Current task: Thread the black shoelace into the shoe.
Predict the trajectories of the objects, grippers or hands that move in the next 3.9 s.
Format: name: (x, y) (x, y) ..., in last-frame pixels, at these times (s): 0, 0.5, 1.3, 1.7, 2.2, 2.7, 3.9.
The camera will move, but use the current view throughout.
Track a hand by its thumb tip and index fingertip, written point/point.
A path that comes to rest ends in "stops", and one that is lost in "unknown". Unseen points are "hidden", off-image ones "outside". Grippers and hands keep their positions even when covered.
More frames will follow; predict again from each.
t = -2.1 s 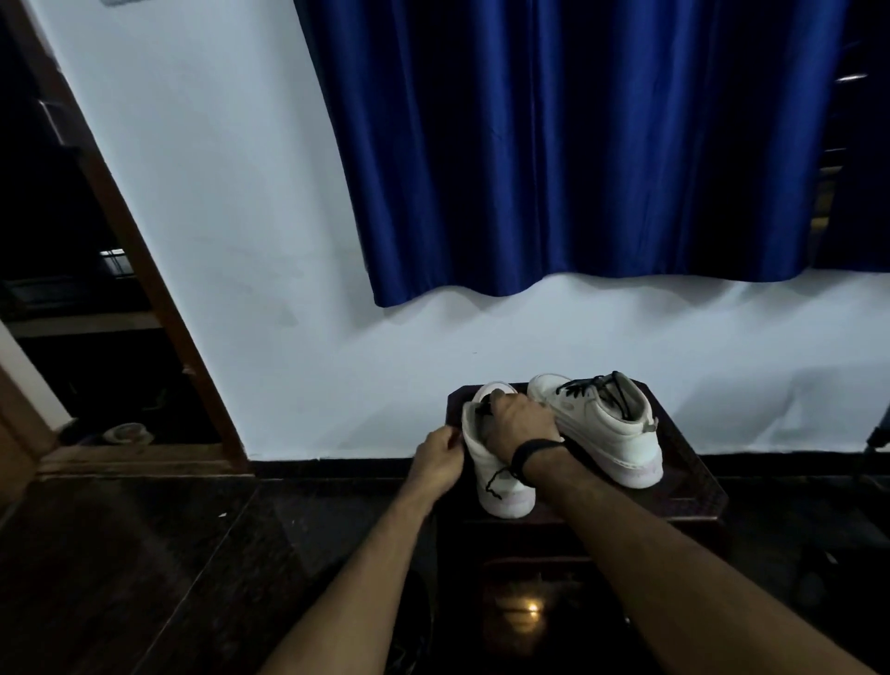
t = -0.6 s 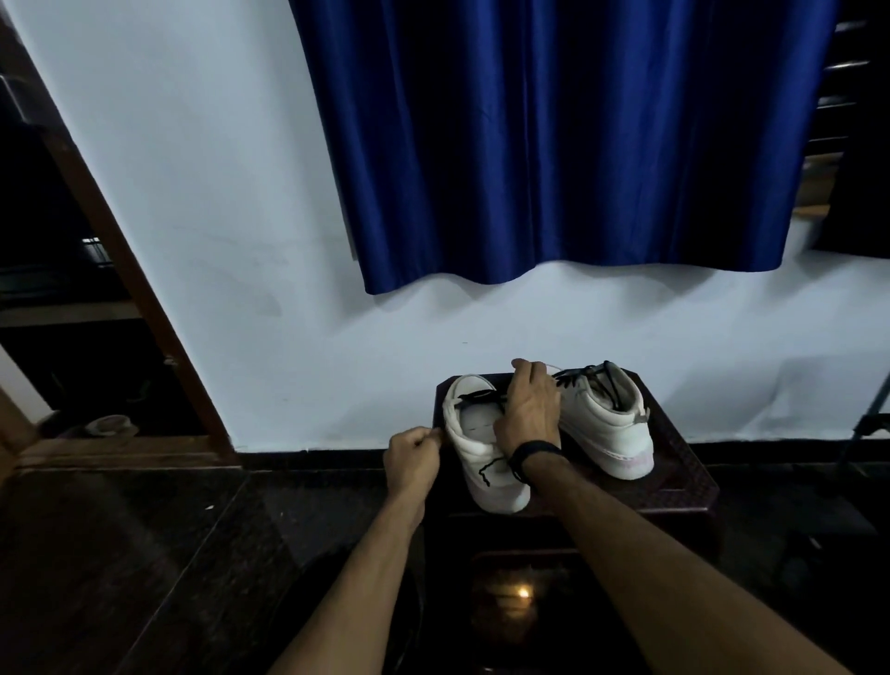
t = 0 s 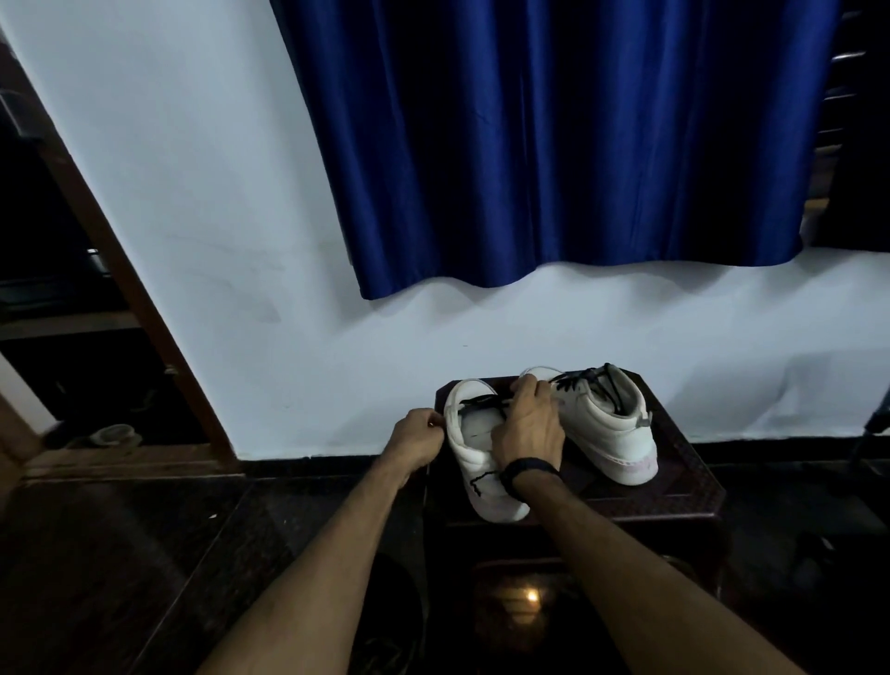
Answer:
white high-top sneaker: (484, 451) (484, 452) (495, 459) (493, 460) (488, 455) (501, 455) (502, 455)
black shoelace: (477, 404) (394, 389) (434, 411) (490, 403) (487, 389) (506, 398) (505, 405)
left hand: (435, 430)/(451, 431) (410, 364)/(406, 387) (368, 389)/(341, 379) (499, 370)/(497, 407) (491, 359)/(488, 388) (495, 378)/(489, 387) (485, 394)/(495, 393)
right hand: (517, 429)/(518, 394) (505, 412)/(492, 386) (516, 385)/(523, 405) (502, 398)/(508, 400) (482, 376)/(490, 376) (523, 403)/(529, 417) (520, 406)/(525, 418)

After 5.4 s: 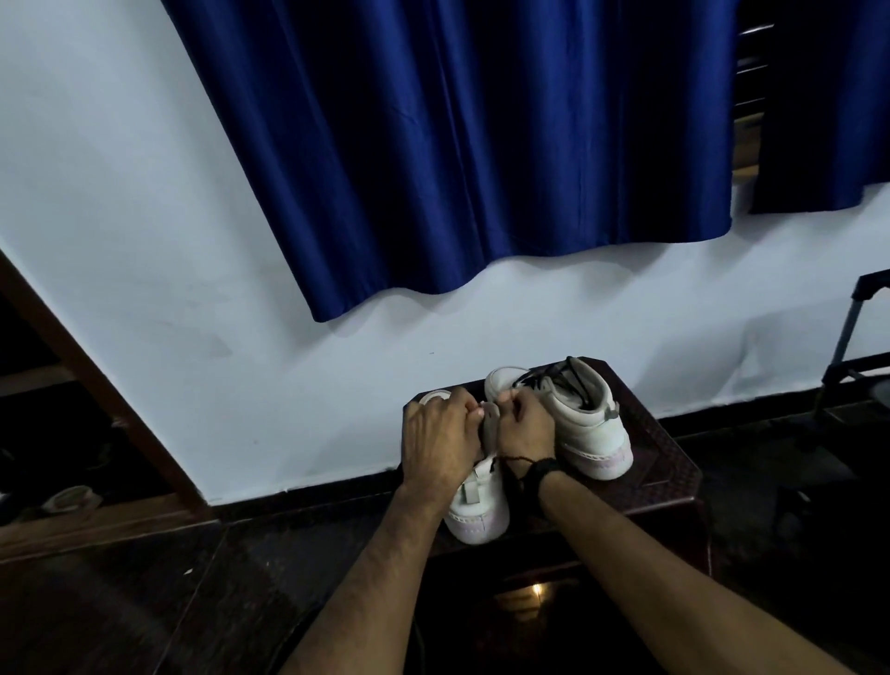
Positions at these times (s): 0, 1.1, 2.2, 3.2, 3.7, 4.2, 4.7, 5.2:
black shoelace: (491, 408) (559, 321) (502, 413) (527, 346) (502, 407) (464, 403) (434, 444) (428, 433)
left hand: (477, 409)/(472, 411) (432, 446)/(422, 420) (426, 444)/(421, 416) (484, 338)/(537, 384) (489, 396)/(498, 403) (468, 381)/(452, 385) (422, 436)/(420, 439) (421, 435)/(421, 434)
right hand: (500, 403)/(498, 405) (673, 197)/(663, 202) (538, 427)/(547, 401) (517, 257)/(481, 312) (519, 399)/(496, 382) (467, 400)/(452, 405) (430, 416)/(421, 420) (439, 431)/(434, 438)

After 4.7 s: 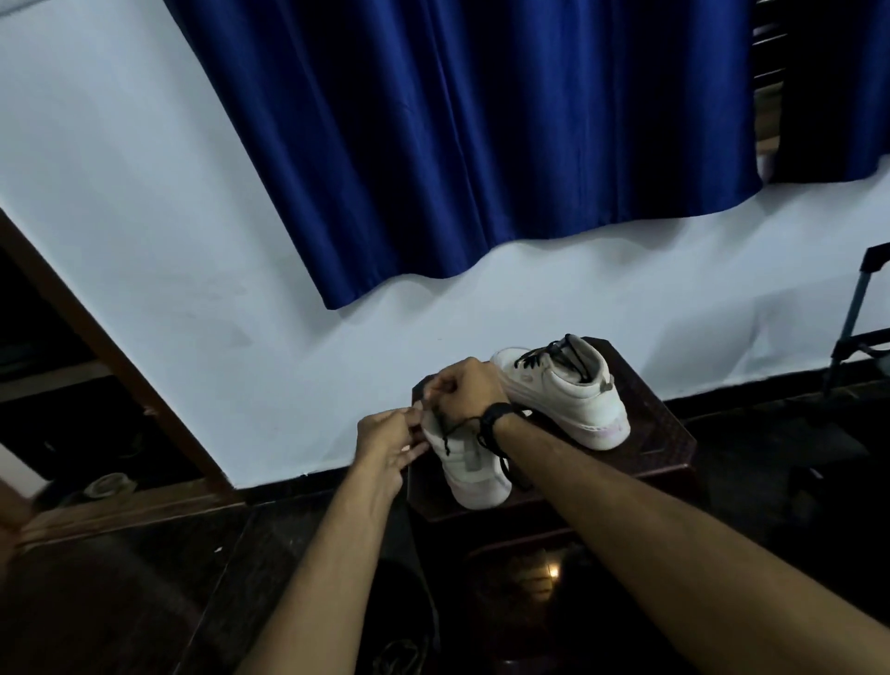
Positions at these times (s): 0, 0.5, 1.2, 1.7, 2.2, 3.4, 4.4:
black shoelace: (438, 418) (433, 408) (438, 406) (410, 424) (439, 396) (442, 398) (380, 397)
left hand: (427, 411)/(426, 414) (426, 410)/(426, 409) (413, 413)/(422, 409) (373, 444)/(381, 465) (395, 410)/(406, 428) (412, 435)/(419, 448) (377, 345)/(392, 341)
right hand: (434, 392)/(426, 396) (443, 406)/(438, 412) (431, 404)/(444, 409) (464, 377)/(462, 373) (470, 391)/(470, 352) (490, 412)/(488, 380) (392, 375)/(368, 420)

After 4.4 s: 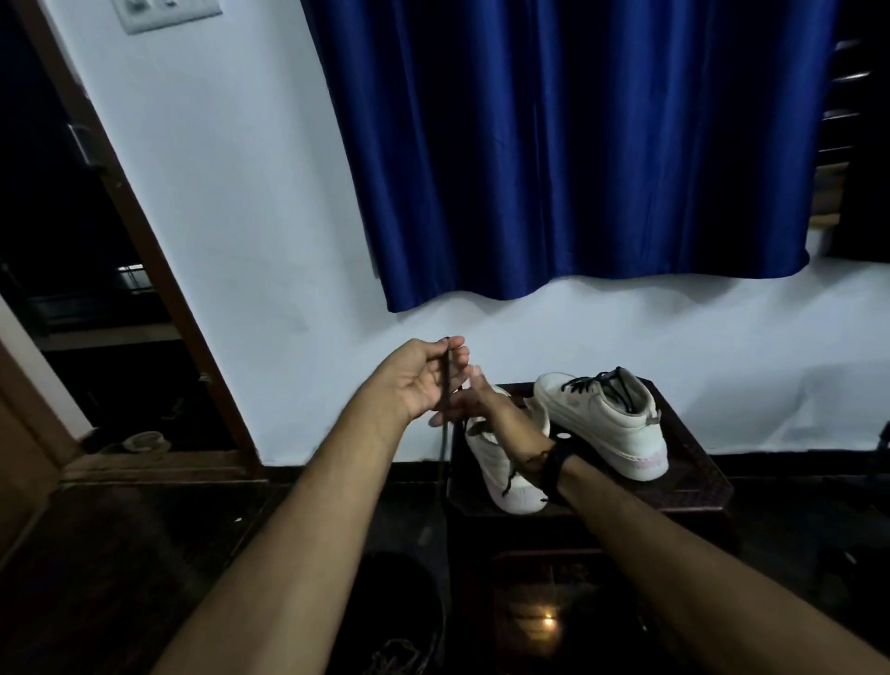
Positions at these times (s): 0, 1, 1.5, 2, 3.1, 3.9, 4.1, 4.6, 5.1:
white high-top sneaker: (503, 452) (508, 451) (518, 453) (517, 454) (528, 447) (525, 446) (526, 446) (520, 450) (520, 450)
black shoelace: (446, 392) (502, 388) (526, 410) (530, 412) (537, 402) (587, 382) (584, 380) (517, 368) (525, 327)
left hand: (449, 348)/(464, 345) (495, 387)/(514, 397) (519, 403)/(518, 413) (521, 409)/(513, 422) (509, 413)/(495, 383) (492, 422)/(480, 415) (493, 420)/(478, 415) (443, 283)/(453, 291) (506, 214)/(493, 213)
right hand: (463, 374)/(434, 411) (529, 393)/(548, 388) (537, 419)/(538, 415) (535, 413)/(534, 408) (562, 388)/(570, 382) (620, 302)/(616, 317) (618, 304)/(609, 320) (576, 263)/(568, 284) (534, 221)/(543, 220)

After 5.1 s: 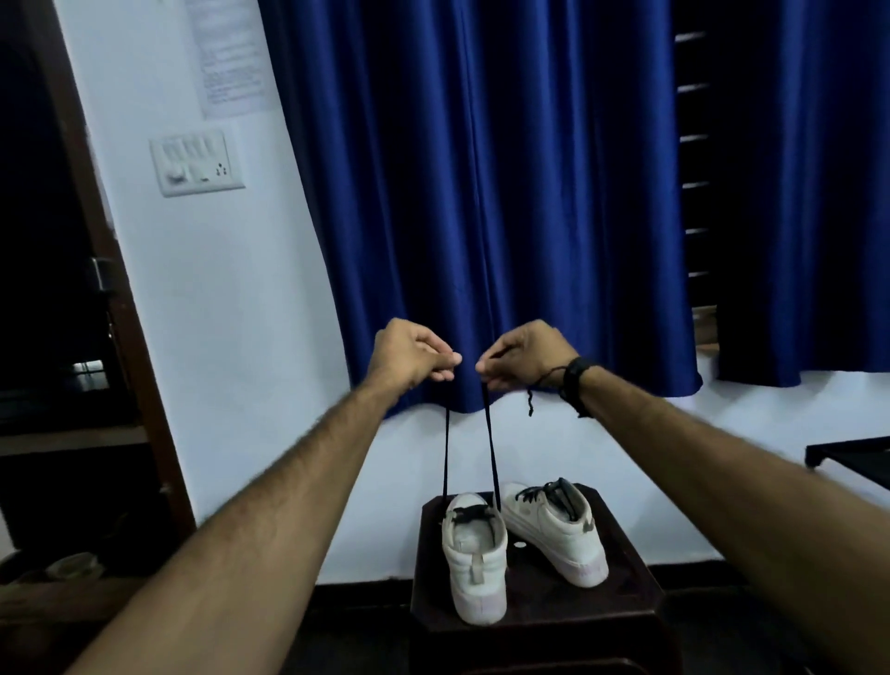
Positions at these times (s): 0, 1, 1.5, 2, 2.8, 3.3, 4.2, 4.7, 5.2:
black shoelace: (473, 448) (470, 438) (455, 433) (451, 485) (455, 456) (464, 429) (469, 427) (468, 422) (461, 433)
left hand: (458, 362)/(448, 360) (459, 349)/(464, 354) (456, 343)/(459, 351) (474, 530)/(450, 520) (478, 477)/(457, 470) (448, 390)/(454, 408) (454, 325)/(470, 320) (460, 331)/(468, 327) (426, 334)/(434, 329)
right hand: (476, 370)/(483, 369) (463, 358)/(474, 314) (447, 453)/(441, 465) (460, 457)/(445, 463) (451, 416)/(442, 429) (475, 370)/(474, 377) (460, 309)/(450, 309) (453, 307)/(450, 300) (457, 404)/(438, 419)

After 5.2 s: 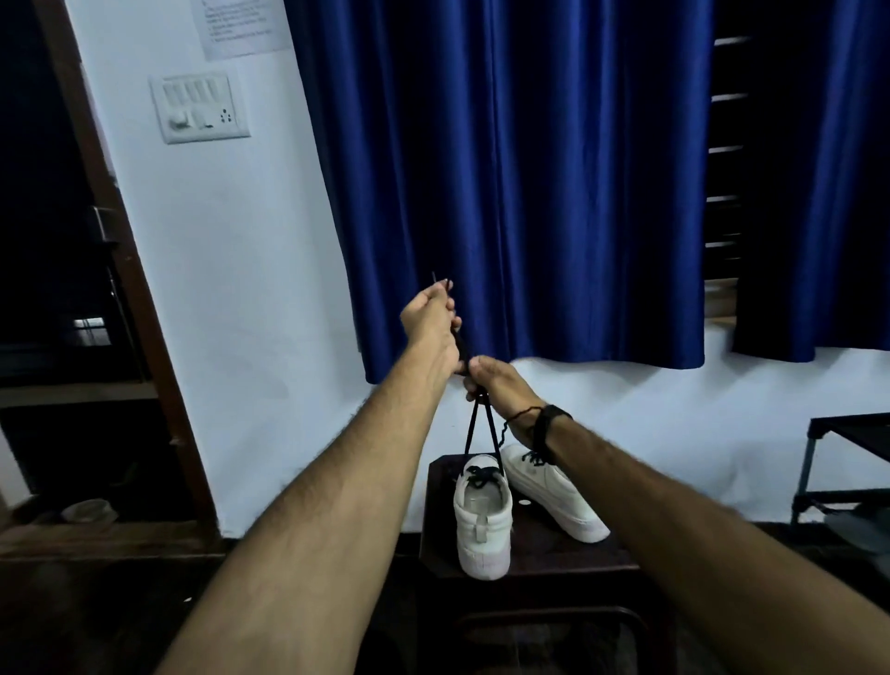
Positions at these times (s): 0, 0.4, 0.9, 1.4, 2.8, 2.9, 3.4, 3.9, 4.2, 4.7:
white high-top sneaker: (483, 515) (483, 515) (483, 515) (483, 515) (518, 511) stops
black shoelace: (477, 392) (477, 403) (483, 420) (485, 444) (533, 450) (531, 449) (528, 457) (502, 472) (503, 467) (509, 462)
left hand: (444, 292)/(453, 287) (430, 420)/(427, 426) (476, 392)/(502, 403) (484, 414)/(486, 415) (515, 486)/(502, 474) (502, 482)/(505, 477) (506, 474)/(501, 476) (488, 482)/(498, 477) (491, 486)/(497, 479) (502, 491)/(507, 479)
right hand: (474, 364)/(455, 378) (489, 379)/(474, 366) (490, 375)/(470, 368) (499, 434)/(490, 423) (531, 445)/(526, 449) (530, 443)/(524, 446) (531, 453)/(524, 452) (506, 486)/(506, 471) (501, 481)/(507, 480) (508, 490)/(517, 506)

